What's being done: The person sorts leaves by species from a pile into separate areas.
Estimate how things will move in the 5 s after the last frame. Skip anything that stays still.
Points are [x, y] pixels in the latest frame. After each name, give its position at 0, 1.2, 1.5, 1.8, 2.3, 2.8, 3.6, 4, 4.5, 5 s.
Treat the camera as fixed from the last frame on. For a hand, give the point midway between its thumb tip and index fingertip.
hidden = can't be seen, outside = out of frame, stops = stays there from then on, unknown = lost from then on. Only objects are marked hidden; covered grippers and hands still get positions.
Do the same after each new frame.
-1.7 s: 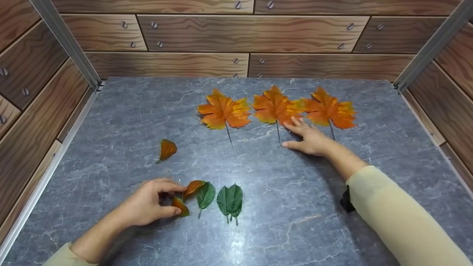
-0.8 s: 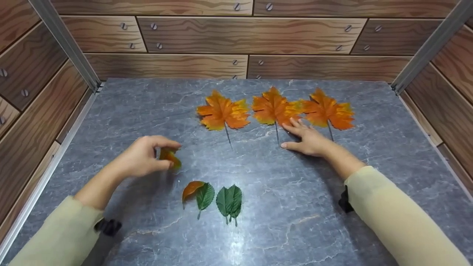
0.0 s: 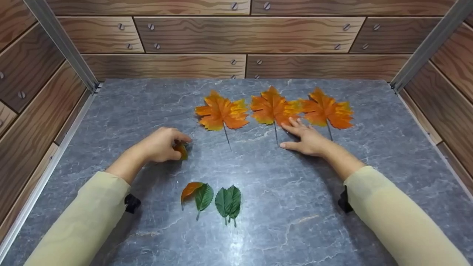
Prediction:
small orange-brown leaf: [191, 190] [191, 190] [191, 190] [191, 190] [191, 190] [193, 188] [200, 151] [201, 147] [203, 148] [206, 150]
left hand: [193, 150] [198, 172] [198, 190] [201, 194] [203, 196] [207, 196] [215, 155] [217, 151] stops

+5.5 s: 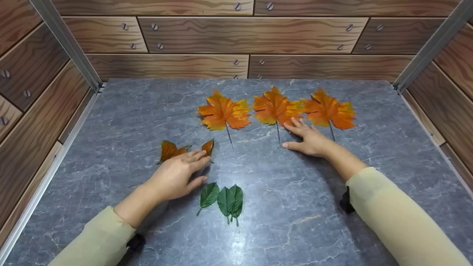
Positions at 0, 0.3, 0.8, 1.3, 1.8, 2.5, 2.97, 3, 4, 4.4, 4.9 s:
small green leaf: [235, 199] [235, 199] [235, 199] [235, 199] [235, 199] [235, 199] [235, 199] [235, 199] [235, 199] [236, 196] [247, 182]

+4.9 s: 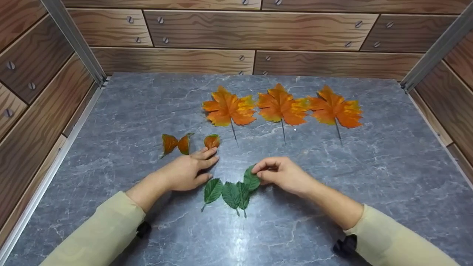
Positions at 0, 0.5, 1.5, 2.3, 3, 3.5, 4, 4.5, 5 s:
small green leaf: [251, 179] [281, 154] [312, 153] stops
right hand: [262, 178] [289, 153] [320, 151] [321, 145] [271, 173] [255, 187] [252, 190] stops

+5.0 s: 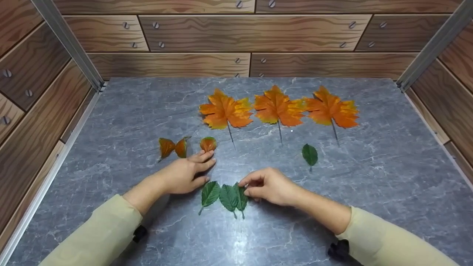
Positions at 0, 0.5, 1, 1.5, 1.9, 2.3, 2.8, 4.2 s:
small green leaf: [241, 197] [253, 187] [274, 164] [286, 155] stops
small green leaf: [228, 197] [238, 188] [243, 184] stops
right hand: [249, 193] [262, 182] [284, 162] [297, 153] [297, 152] [296, 152] [295, 152] [258, 174]

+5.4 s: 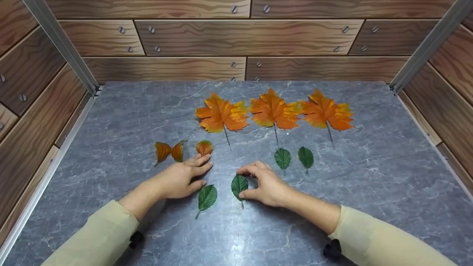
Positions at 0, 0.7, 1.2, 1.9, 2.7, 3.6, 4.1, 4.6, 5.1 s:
small green leaf: [239, 187] [239, 187] [248, 174] [269, 154] [263, 159] stops
right hand: [244, 186] [244, 183] [259, 176] [276, 158] [271, 163] [273, 163] [259, 173] [225, 202] [222, 201]

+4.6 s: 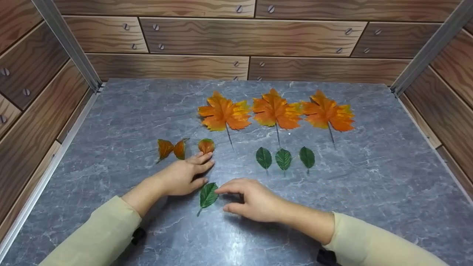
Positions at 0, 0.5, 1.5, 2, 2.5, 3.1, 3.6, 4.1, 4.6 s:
small green leaf: [208, 195] [210, 199] [214, 206] [219, 208] [233, 188] [277, 157] [315, 151] [324, 157] [324, 156]
right hand: [226, 200] [224, 199] [221, 203] [226, 208] [235, 190] [286, 159] [321, 142] [328, 154] [328, 152]

